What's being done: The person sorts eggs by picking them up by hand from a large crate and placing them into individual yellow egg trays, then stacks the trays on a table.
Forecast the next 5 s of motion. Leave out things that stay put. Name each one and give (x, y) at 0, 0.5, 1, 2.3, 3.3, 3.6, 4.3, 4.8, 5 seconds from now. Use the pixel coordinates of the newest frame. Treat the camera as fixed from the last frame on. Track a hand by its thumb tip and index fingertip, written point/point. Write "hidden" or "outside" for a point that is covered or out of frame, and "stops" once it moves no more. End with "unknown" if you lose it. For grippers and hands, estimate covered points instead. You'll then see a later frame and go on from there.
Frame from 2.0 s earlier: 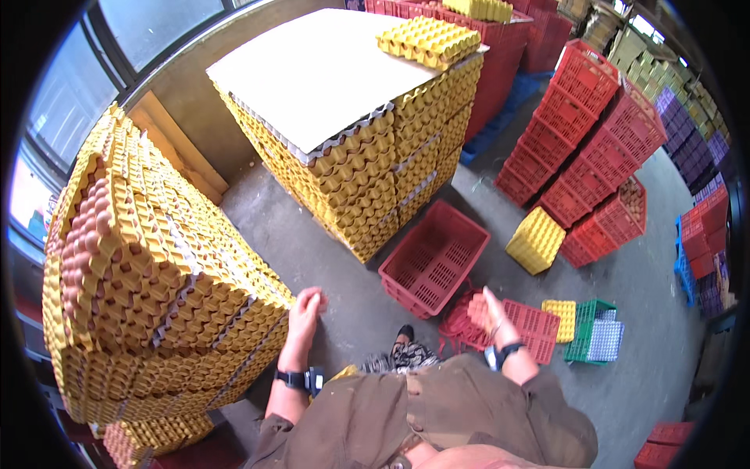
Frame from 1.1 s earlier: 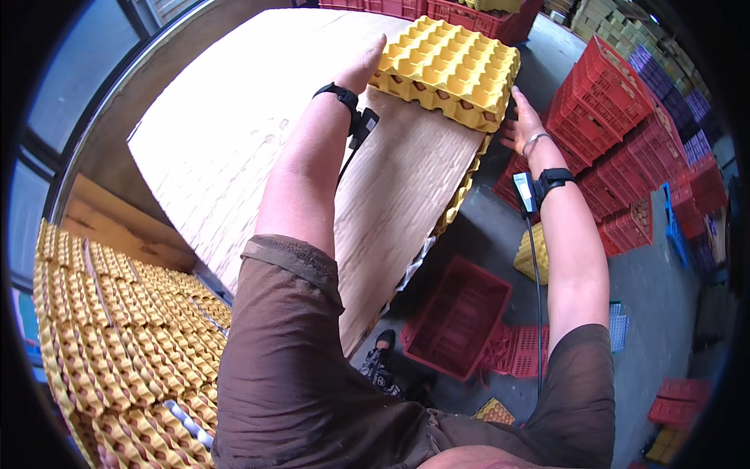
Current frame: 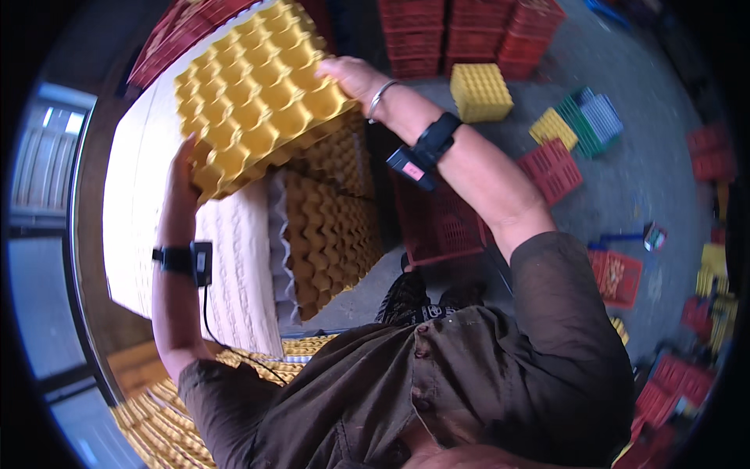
empty yellow egg tray: (258, 94) (526, 129) (598, 238) (562, 268) (551, 268) (564, 262) (620, 318) (629, 293) (635, 301)
yellow egg tray: (272, 147) (542, 108) hidden (568, 246) (560, 265) stops
left hand: (192, 137)/(213, 132) (412, 119)/(393, 105) (558, 222)/(559, 207) (544, 281)/(537, 270) (535, 283)/(527, 275) (543, 275)/(536, 265) (553, 306)/(549, 305) (596, 372)/(592, 373) (604, 361)/(599, 360)
right hand: (315, 72)/(310, 78) (541, 180)/(544, 150) (587, 288)/(592, 277) (570, 298)/(571, 285) (566, 286)/(568, 280) (575, 283)/(578, 281) (615, 348)/(610, 346) (641, 308)/(636, 307) (644, 317)/(638, 316)

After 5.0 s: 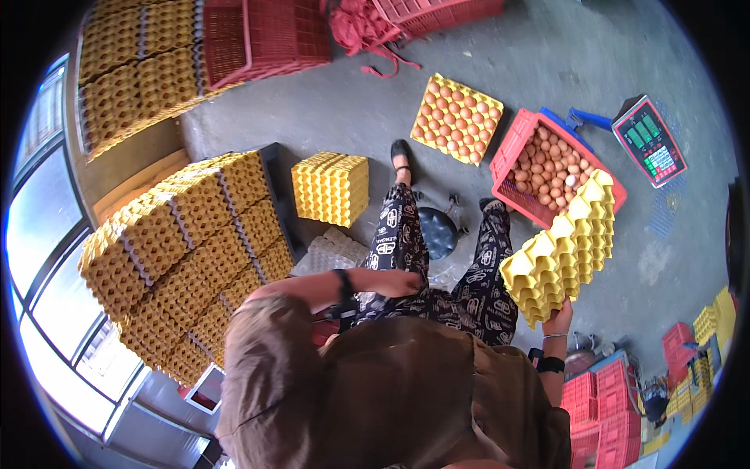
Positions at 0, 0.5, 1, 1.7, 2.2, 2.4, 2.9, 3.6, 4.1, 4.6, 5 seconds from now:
empty yellow egg tray: (562, 249) (569, 258) (489, 147) (463, 173) (289, 235) (300, 209) (326, 195) (327, 197) (327, 199) (319, 182) (319, 182)
left hand: (417, 294)/(419, 286) (458, 352)/(460, 352) (415, 116)/(431, 118) (410, 158)/(400, 133) (264, 235)/(260, 223) (289, 228)/(288, 224) (309, 214)/(306, 214) (314, 217)/(310, 222) (315, 198)/(299, 195) (411, 155)/(417, 146) (423, 155)/(427, 146)
right hand: (564, 290)/(557, 278) (543, 293)/(534, 281) (534, 185)/(537, 175) (502, 178)/(509, 176) (502, 191)/(503, 181) (488, 189)/(489, 180) (489, 182)/(489, 176) (475, 185)/(474, 179) (456, 192)/(457, 186) (473, 177)/(478, 167) (465, 175)/(473, 165)

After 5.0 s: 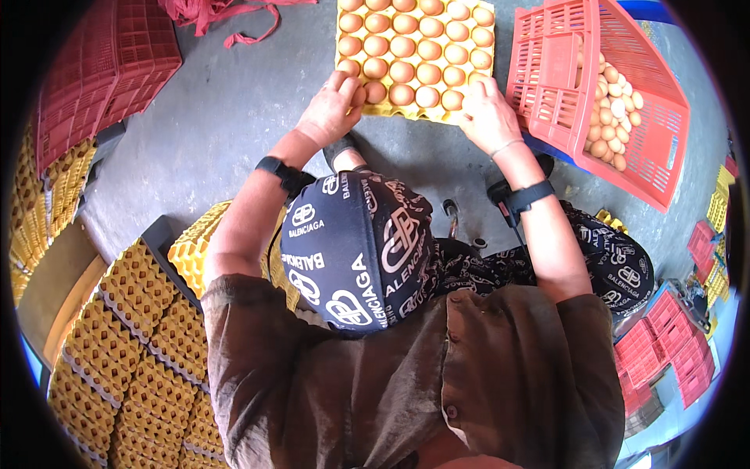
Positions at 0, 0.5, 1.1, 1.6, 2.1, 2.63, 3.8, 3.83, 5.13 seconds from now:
handful of brown eggs: (373, 91) (384, 93) (379, 88) (402, 7) (579, 116) hidden hidden hidden hidden
handful of brown eggs: (454, 100) (441, 99) (435, 92) (503, 73) (622, 111) hidden hidden hidden hidden
handful of brown eggs: (375, 68) (375, 68) (375, 68) (375, 68) (375, 68) (375, 68) (386, 70) (389, 70) (593, 72)
handful of brown eggs: (454, 75) (454, 75) (454, 75) (454, 75) (454, 75) (454, 75) (447, 74) (446, 74) (633, 133)
left hand: (359, 108)/(360, 84) (383, 103)/(384, 88) (389, 111)/(402, 90) (395, 6)/(391, 0) (570, 136)/(573, 122) (522, 3)/outside (388, 72)/(394, 58) (389, 74)/(396, 61) (609, 86)/(593, 74)
right hand: (461, 114)/(471, 88) (445, 105)/(442, 84) (421, 97)/(419, 90) (515, 100)/(510, 83) (620, 107)/(617, 102) (631, 94)/(629, 81) (454, 81)/(451, 62) (454, 81)/(450, 62) (636, 126)/(633, 127)

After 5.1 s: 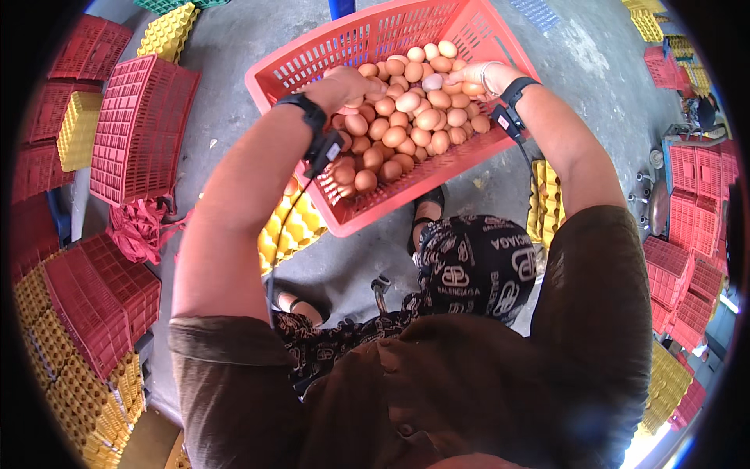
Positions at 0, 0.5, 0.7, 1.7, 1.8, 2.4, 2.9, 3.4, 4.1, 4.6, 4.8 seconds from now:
handful of brown eggs: (236, 225) (236, 225) (236, 225) (244, 218) (246, 217) (208, 237) (355, 133) (414, 146) hidden hidden hidden
handful of brown eggs: (276, 192) (276, 192) (276, 192) (286, 184) (283, 187) (264, 195) (438, 59) (418, 78) hidden hidden hidden
left hand: (385, 88)/(373, 92) (314, 70)/(314, 66) (214, 225)/(211, 210) (250, 221)/(249, 211) (254, 219)/(255, 206) (202, 232)/(208, 223) (389, 147)/(378, 131) (427, 150)/(438, 140) (226, 220)/(223, 206) (236, 209)/(231, 196) (239, 206)/(239, 194)
right hand: (453, 80)/(458, 80) (445, 74)/(442, 65) (249, 168)/(246, 153) (293, 192)/(281, 174) (288, 193)/(275, 176) (252, 207)/(256, 200) (431, 72)/(432, 69) (417, 83)/(412, 77) (261, 167)/(261, 152) (277, 165)/(270, 154) (279, 171)/(270, 161)

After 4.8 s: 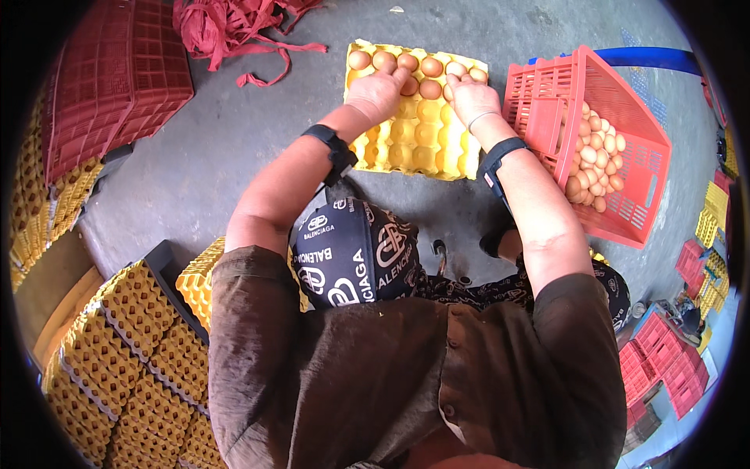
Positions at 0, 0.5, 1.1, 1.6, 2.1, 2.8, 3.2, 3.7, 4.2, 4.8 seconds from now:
handful of brown eggs: (396, 84) (389, 82) (576, 81) (568, 149) hidden hidden hidden hidden hidden hidden
handful of brown eggs: (449, 91) (438, 91) (644, 143) (600, 199) hidden hidden hidden hidden hidden hidden
handful of brown eggs: (383, 60) (383, 60) (383, 60) hidden hidden (379, 61) (389, 62) (402, 60) (442, 23) (557, 133)
handful of brown eggs: (455, 70) (455, 70) (455, 70) hidden hidden (453, 70) (447, 69) (432, 64) (559, 62) (619, 136)
left hand: (398, 89)/(403, 77) (405, 97)/(405, 81) (569, 96)/(555, 76) (560, 150)/(555, 142) (582, 105)/(596, 101) (366, 60)/(370, 50) (385, 68)/(386, 56) (406, 65)/(406, 60) (468, 25)/(455, 20) (565, 150)/(558, 134)
right hand: (457, 96)/(452, 79) (428, 89)/(433, 79) (640, 160)/(632, 150) (595, 205)/(597, 207) (622, 157)/(624, 154) (470, 71)/(468, 60) (454, 78)/(454, 59) (427, 65)/(427, 54) (544, 67)/(531, 56) (609, 124)/(606, 121)

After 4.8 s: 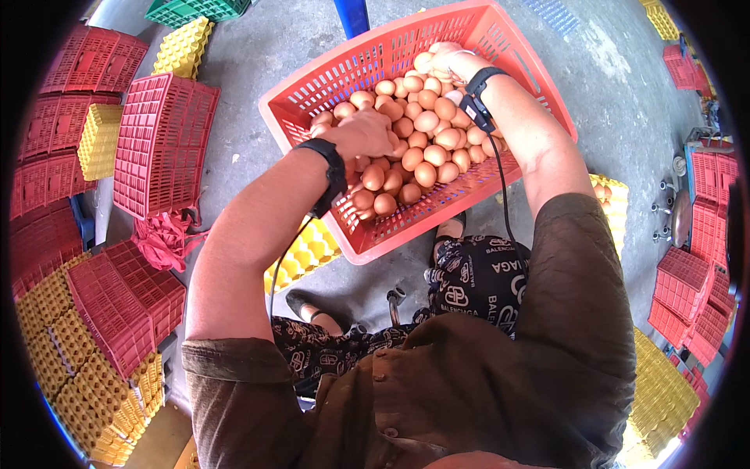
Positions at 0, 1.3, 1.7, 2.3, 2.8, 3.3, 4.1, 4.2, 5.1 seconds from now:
yellow egg tray: (299, 249) (206, 385) (293, 410) (291, 396) (282, 408) (264, 406) stops
handful of brown eggs: hidden hidden hidden hidden hidden (331, 241) (327, 246) (328, 244) (312, 229)
left hand: (392, 149)/(383, 137) (173, 406)/(168, 399) (278, 435)/(274, 431) (279, 423)/(276, 419) (281, 416)/(268, 423) (259, 368)/(250, 363) (309, 271)/(303, 258) (308, 267)/(301, 257) (314, 263)/(309, 251)
right hand: (424, 65)/(423, 66) (336, 303)/(319, 285) (355, 275)/(343, 260) (368, 285)/(357, 269) (373, 292)/(363, 277) (348, 247)/(338, 228) (338, 251)/(327, 239) (335, 249)/(328, 240) (308, 232)/(313, 226)

